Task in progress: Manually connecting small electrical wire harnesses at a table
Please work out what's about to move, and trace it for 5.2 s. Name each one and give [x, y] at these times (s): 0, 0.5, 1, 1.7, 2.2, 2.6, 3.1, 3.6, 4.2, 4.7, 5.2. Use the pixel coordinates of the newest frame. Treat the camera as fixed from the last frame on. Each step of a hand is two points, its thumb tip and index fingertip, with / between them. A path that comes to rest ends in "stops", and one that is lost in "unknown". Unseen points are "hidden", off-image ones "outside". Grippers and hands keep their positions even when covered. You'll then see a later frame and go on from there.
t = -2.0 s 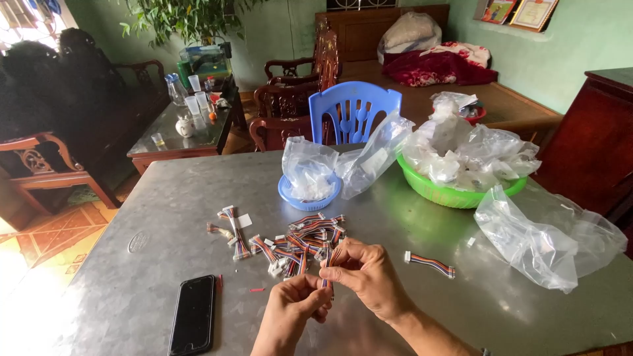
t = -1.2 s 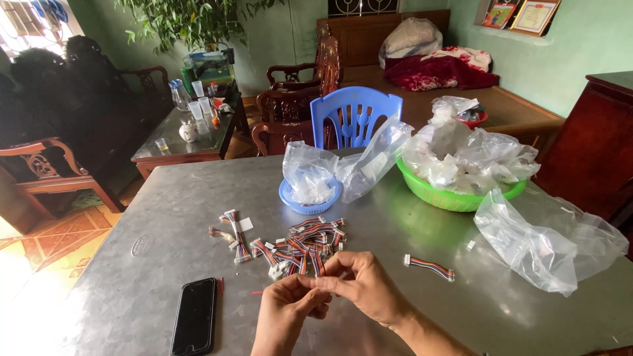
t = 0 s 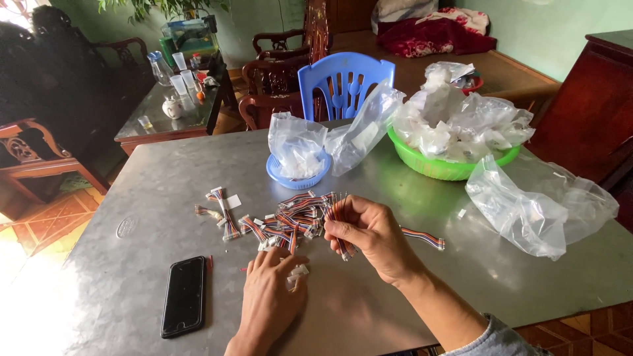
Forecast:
multicolored wire harness: [337, 227] [331, 224] [322, 241] [324, 240] [325, 244] [324, 244] [320, 246] [323, 242] stops
white plastic connector housing: hidden hidden hidden [293, 247] [303, 248] [303, 249] [301, 252] [305, 253] stops
left hand: [301, 279]/[308, 264] [302, 262]/[301, 260] [297, 258]/[302, 252] [293, 249]/[300, 236] [303, 255]/[304, 234] [303, 255]/[308, 235] [306, 256]/[305, 245] [303, 252]/[307, 253] [306, 257]/[308, 236] stops
right hand: [326, 225]/[331, 226] [324, 237]/[330, 240] [316, 254]/[313, 252] [317, 256]/[317, 254] [316, 259]/[325, 260] [315, 257]/[317, 259] [309, 260]/[312, 260] [312, 253]/[319, 256] [320, 253]/[332, 255] stops

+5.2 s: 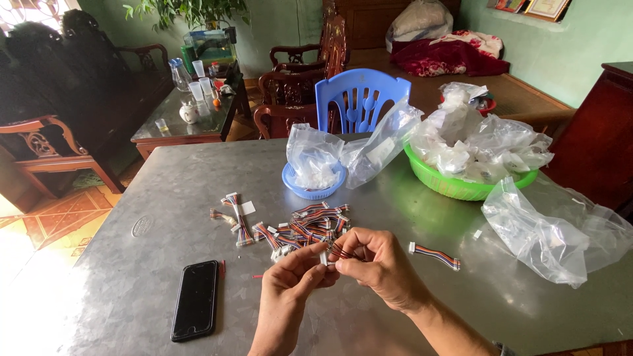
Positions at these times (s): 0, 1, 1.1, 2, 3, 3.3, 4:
left hand: [323, 266]/[327, 245] [319, 268]/[326, 251] [320, 268]/[325, 252] [323, 262]/[326, 261] [326, 264]/[328, 254] [326, 267]/[326, 247] [325, 265]/[326, 247]
right hand: [336, 264]/[349, 268] [335, 260]/[337, 266] [333, 262]/[336, 266] [334, 263]/[339, 262] [337, 257]/[343, 260] [341, 259]/[347, 262] [337, 258]/[349, 265]

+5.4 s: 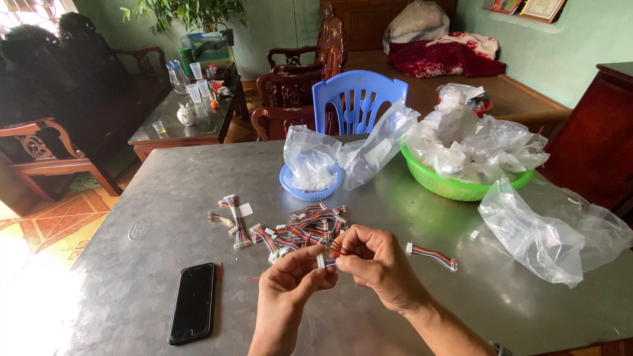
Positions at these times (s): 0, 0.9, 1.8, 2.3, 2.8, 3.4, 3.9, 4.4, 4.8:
left hand: [325, 271]/[324, 250] [323, 269]/[323, 248] [319, 260]/[325, 264] [322, 267]/[322, 249] [321, 267]/[322, 249] [320, 267]/[321, 252] [316, 259]/[322, 264] [323, 268]/[323, 252] [321, 267]/[323, 250]

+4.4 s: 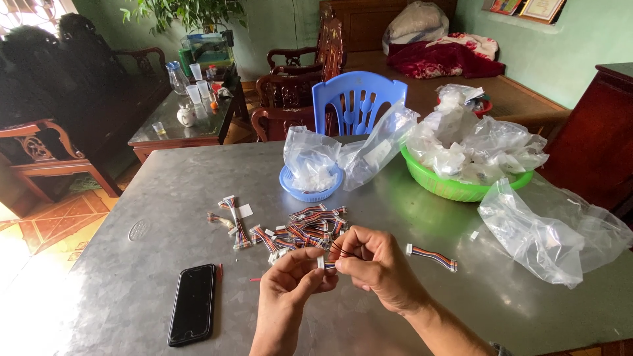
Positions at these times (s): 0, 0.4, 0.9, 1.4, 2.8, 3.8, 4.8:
left hand: [322, 269]/[323, 253] [321, 268]/[322, 251] [321, 269]/[323, 251] [320, 268]/[323, 254] [322, 270]/[323, 253] [321, 263]/[325, 268] [323, 269]/[326, 252]

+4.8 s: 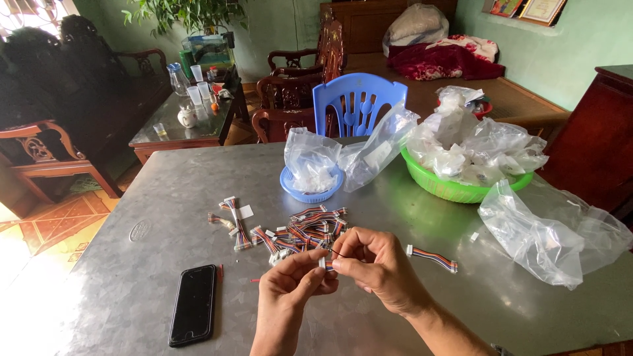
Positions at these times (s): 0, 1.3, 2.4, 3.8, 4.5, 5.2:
multicolored wire harness: hidden hidden hidden [340, 243] [343, 258] [334, 256]
left hand: [323, 270]/[326, 253] [319, 267]/[325, 259] [318, 266]/[325, 258] [324, 280]/[334, 274] [333, 280]/[335, 276] [328, 268]/[330, 278]
right hand: [335, 262]/[347, 269] [340, 264]/[349, 270] [330, 263]/[338, 269] [342, 249]/[334, 250] [335, 247]/[338, 244] [326, 262]/[334, 269]

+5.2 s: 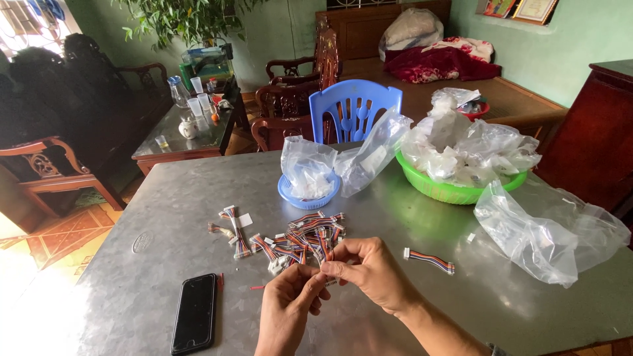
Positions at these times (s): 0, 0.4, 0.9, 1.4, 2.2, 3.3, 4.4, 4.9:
multicolored wire harness: [327, 261] [326, 262] [341, 263] [335, 256] [341, 257] [339, 258] [331, 259] [335, 255]
left hand: [322, 274]/[325, 283] [326, 277]/[326, 286] [313, 267]/[313, 266] [316, 266]/[315, 271] [308, 267]/[311, 251] [313, 268]/[317, 253] [315, 267]/[315, 267] [317, 274]/[317, 256]

